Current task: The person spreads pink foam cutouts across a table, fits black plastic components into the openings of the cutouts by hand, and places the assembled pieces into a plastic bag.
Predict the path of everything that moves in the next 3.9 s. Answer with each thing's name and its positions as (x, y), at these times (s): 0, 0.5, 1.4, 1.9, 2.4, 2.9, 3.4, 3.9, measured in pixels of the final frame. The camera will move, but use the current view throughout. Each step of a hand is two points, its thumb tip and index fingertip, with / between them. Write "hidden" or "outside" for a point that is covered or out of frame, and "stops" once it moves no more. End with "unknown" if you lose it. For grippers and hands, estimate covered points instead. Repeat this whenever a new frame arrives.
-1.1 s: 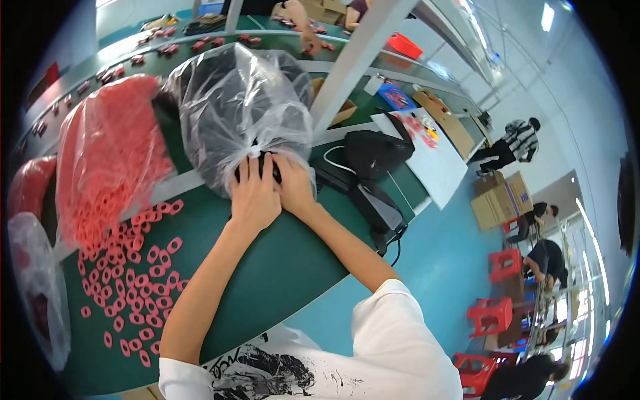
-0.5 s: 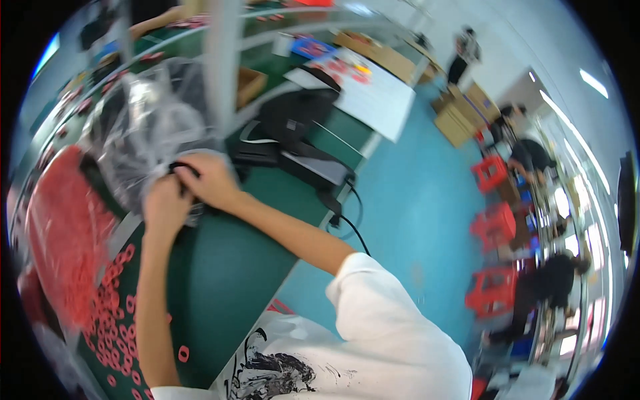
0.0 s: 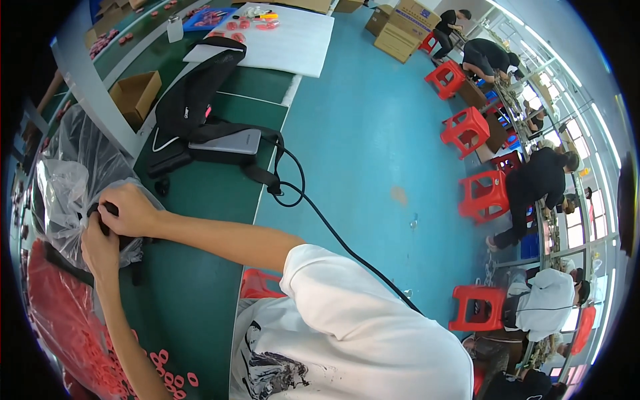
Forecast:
handful of black plastic components: (103, 226) (102, 230) (185, 389) (193, 357) (203, 322) (196, 341) (190, 360) (190, 360)
handful of black plastic components: (110, 208) (113, 196) (140, 313) (132, 320) stops
left hand: (106, 221)/(98, 214) (109, 224)/(103, 214) (162, 389)/(164, 377) (223, 329)/(211, 340) (221, 333)/(197, 337) (209, 335)/(195, 330) (205, 378)/(187, 383) (205, 370)/(188, 372)
right hand: (103, 210)/(105, 207) (102, 203)/(109, 210) (158, 307)/(127, 302) (183, 322)/(162, 321) (184, 315)/(165, 320) (172, 317)/(160, 322) (168, 346)/(160, 344) (168, 345)/(155, 346)

